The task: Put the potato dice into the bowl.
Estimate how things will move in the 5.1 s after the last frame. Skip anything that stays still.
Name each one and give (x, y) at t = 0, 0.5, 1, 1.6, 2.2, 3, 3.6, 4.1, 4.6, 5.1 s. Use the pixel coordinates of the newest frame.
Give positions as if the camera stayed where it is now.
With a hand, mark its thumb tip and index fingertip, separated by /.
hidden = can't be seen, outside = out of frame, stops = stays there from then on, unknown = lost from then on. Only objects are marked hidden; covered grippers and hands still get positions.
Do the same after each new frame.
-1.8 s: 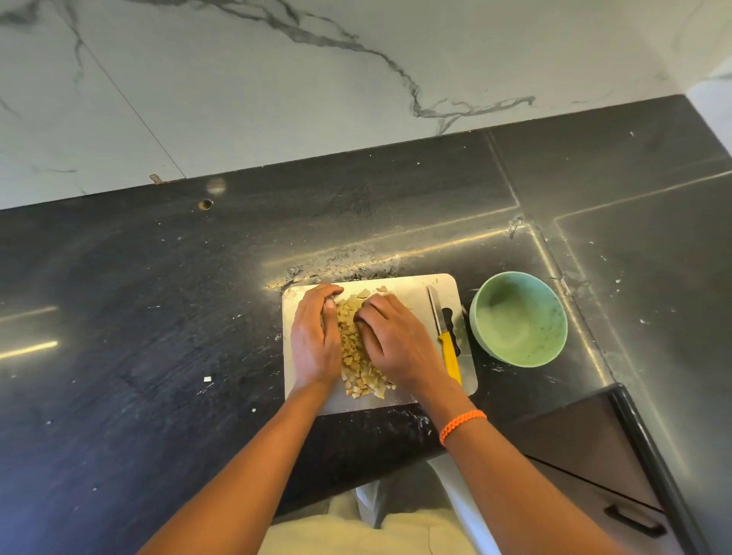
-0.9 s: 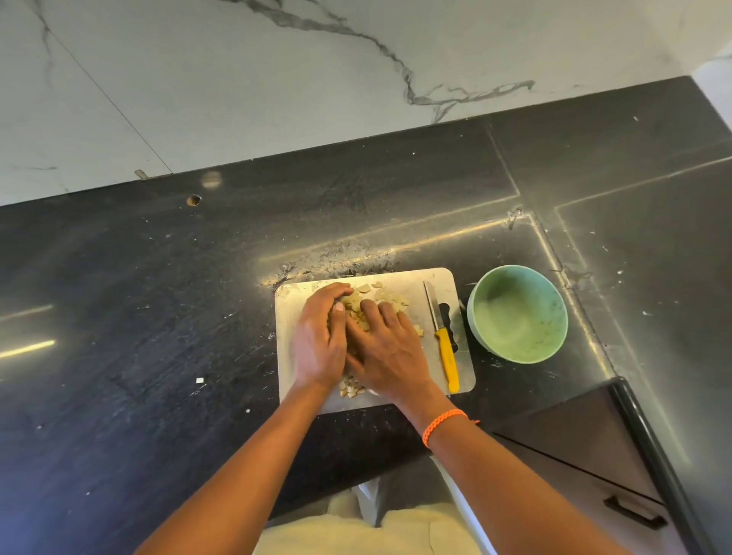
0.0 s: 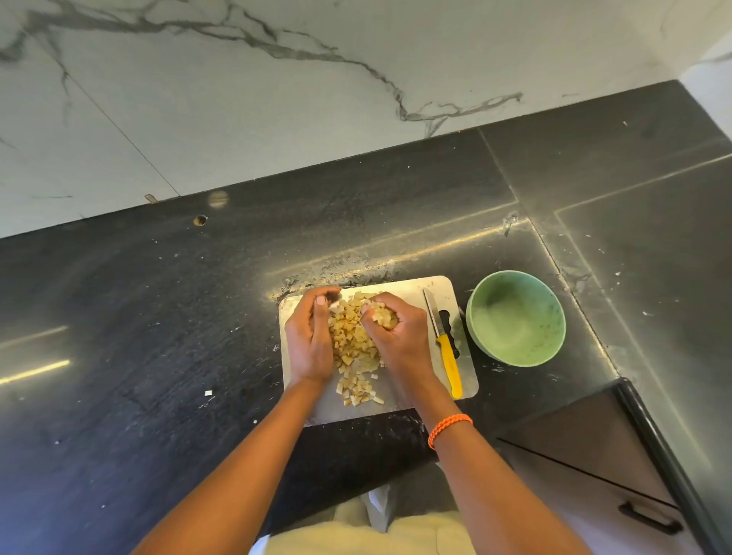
diced potato pieces: (380, 317) (441, 294) (491, 310) (361, 342) (354, 342) (349, 344) (363, 343) (367, 344) (363, 329) (356, 342)
left hand: (320, 296)/(339, 291) (330, 303)/(343, 296) (331, 303)/(341, 295) (328, 307)/(343, 293) (316, 305)/(332, 291) (307, 307)/(323, 291) (318, 310)/(332, 295) (341, 309)/(352, 291) (322, 307)/(340, 292) (328, 307)/(344, 296)
right hand: (363, 308)/(364, 311) (421, 280)/(418, 289) (486, 312)/(498, 290) (386, 305)/(384, 314) (375, 314)/(369, 303) (362, 315)/(354, 296) (409, 328)/(395, 309) (395, 316)/(387, 298) (332, 389)/(334, 350) (371, 336)/(373, 319)

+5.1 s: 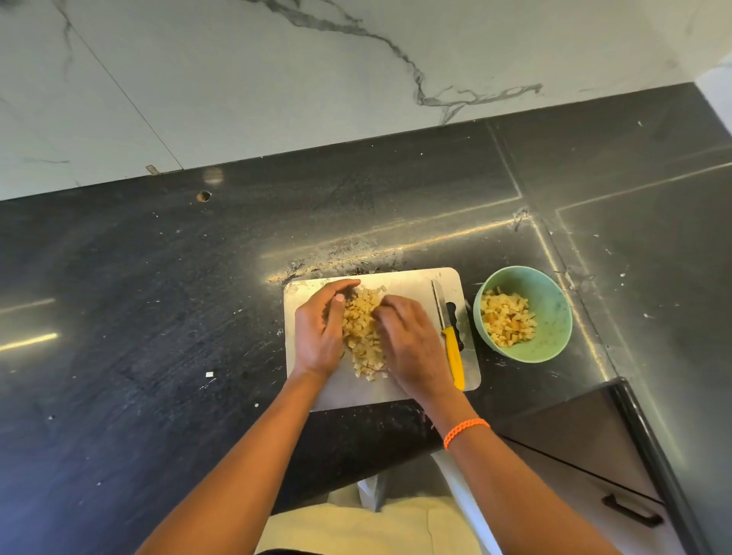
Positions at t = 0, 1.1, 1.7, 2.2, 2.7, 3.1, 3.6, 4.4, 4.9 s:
diced potato pieces: (364, 330) (382, 315) (394, 300) (506, 290) (501, 305) (369, 340) (363, 338) (400, 328) (368, 330)
left hand: (337, 293)/(353, 283) (346, 294)/(359, 281) (318, 290)/(331, 283) (320, 291)/(332, 286) (321, 291)/(333, 286) (324, 291)/(334, 286) (314, 294)/(328, 283) (303, 298)/(315, 274) (308, 302)/(321, 277)
right hand: (378, 325)/(381, 308) (346, 323)/(341, 305) (384, 287)/(380, 303) (513, 267)/(502, 272) (518, 285)/(519, 281) (401, 295)/(398, 306) (383, 303)/(375, 293) (327, 314)/(323, 300) (392, 304)/(385, 283)

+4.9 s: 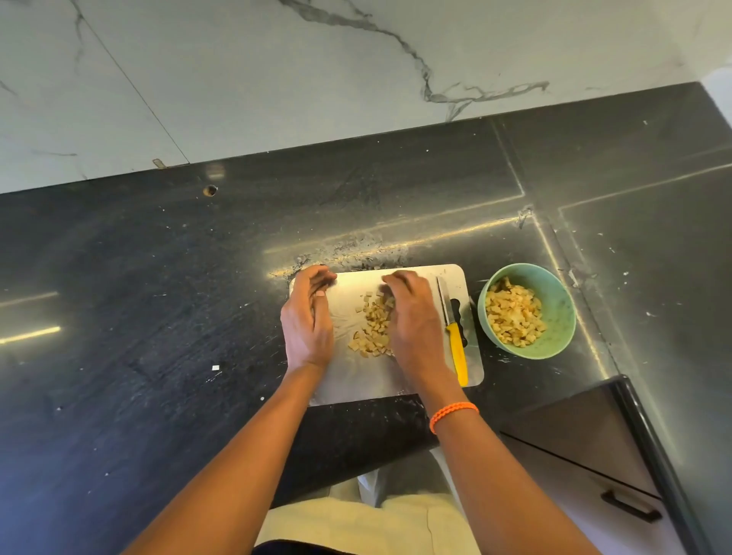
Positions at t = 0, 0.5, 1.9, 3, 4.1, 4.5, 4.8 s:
diced potato pieces: (374, 325) (383, 335) (376, 334) (367, 320) (377, 316) (420, 302) (525, 285)
right hand: (397, 300)/(391, 279) (415, 333)/(418, 303) (406, 343)/(406, 335) (340, 348)/(360, 299) (368, 317)/(373, 316) (422, 267)/(422, 292) (549, 254)/(527, 276)

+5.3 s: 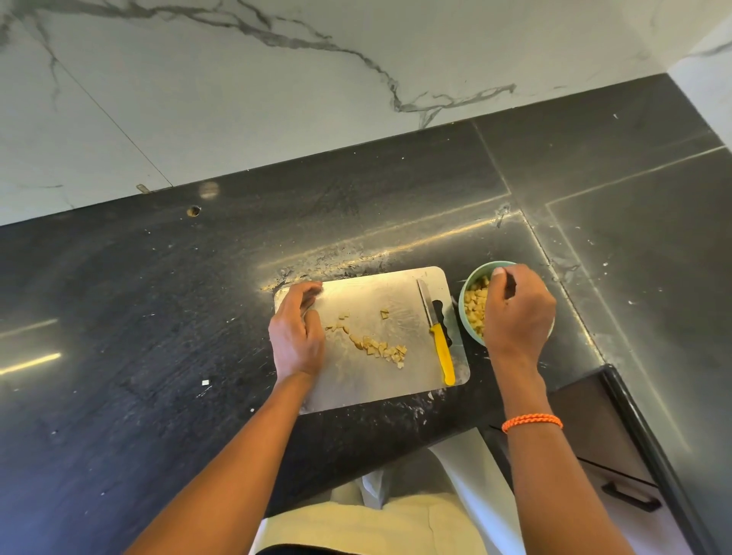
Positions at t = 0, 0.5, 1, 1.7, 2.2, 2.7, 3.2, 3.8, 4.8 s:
diced potato pieces: (478, 303) (478, 303) (368, 344) (392, 353) (381, 345) (373, 338) (372, 338) (376, 331) (372, 327)
right hand: (505, 270)/(502, 273) (367, 282)/(377, 312) (392, 315)/(385, 304) (334, 353)/(329, 336) (409, 363)/(404, 358) (407, 341)/(398, 332) (395, 347)/(390, 337) (402, 333)/(399, 317) (386, 370)/(365, 322)

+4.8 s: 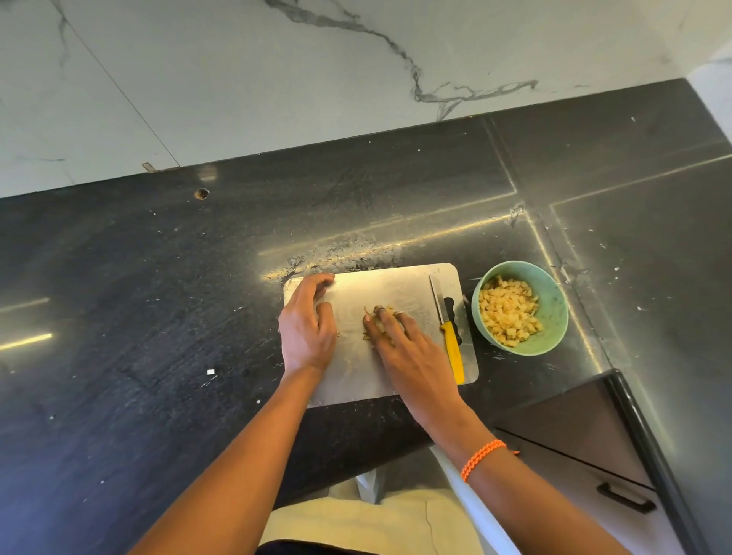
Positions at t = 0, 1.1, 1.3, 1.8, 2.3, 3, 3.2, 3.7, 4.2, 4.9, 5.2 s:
diced potato pieces: (383, 322) (437, 307) (520, 305) (389, 331) (398, 332) (401, 335) (400, 339) (397, 341) (507, 308) stops
right hand: (395, 365)/(377, 316) (422, 305)/(423, 295) (511, 286)/(518, 276) (423, 315)/(415, 292) (337, 347)/(332, 327) (410, 379)/(395, 333) (412, 375)/(400, 336) (399, 348)/(393, 328) (500, 291)/(505, 279) (429, 335)/(428, 324) (398, 356)/(411, 329)

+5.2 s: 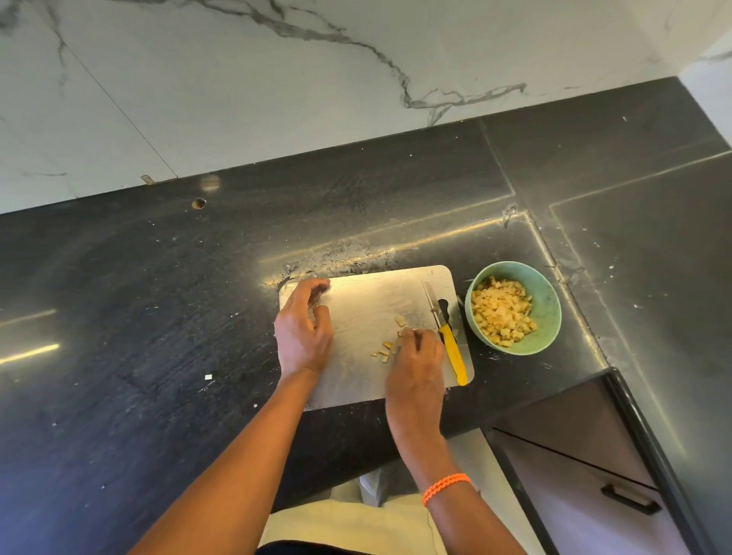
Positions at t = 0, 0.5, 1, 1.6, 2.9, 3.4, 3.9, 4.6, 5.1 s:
right hand: (392, 359)/(405, 331) (430, 325)/(444, 305) (375, 364)/(380, 324) (390, 386)/(384, 354) (400, 333)/(400, 314) (380, 402)/(375, 368) (380, 379)/(380, 355) (522, 303)/(522, 293) (474, 319)/(472, 309)

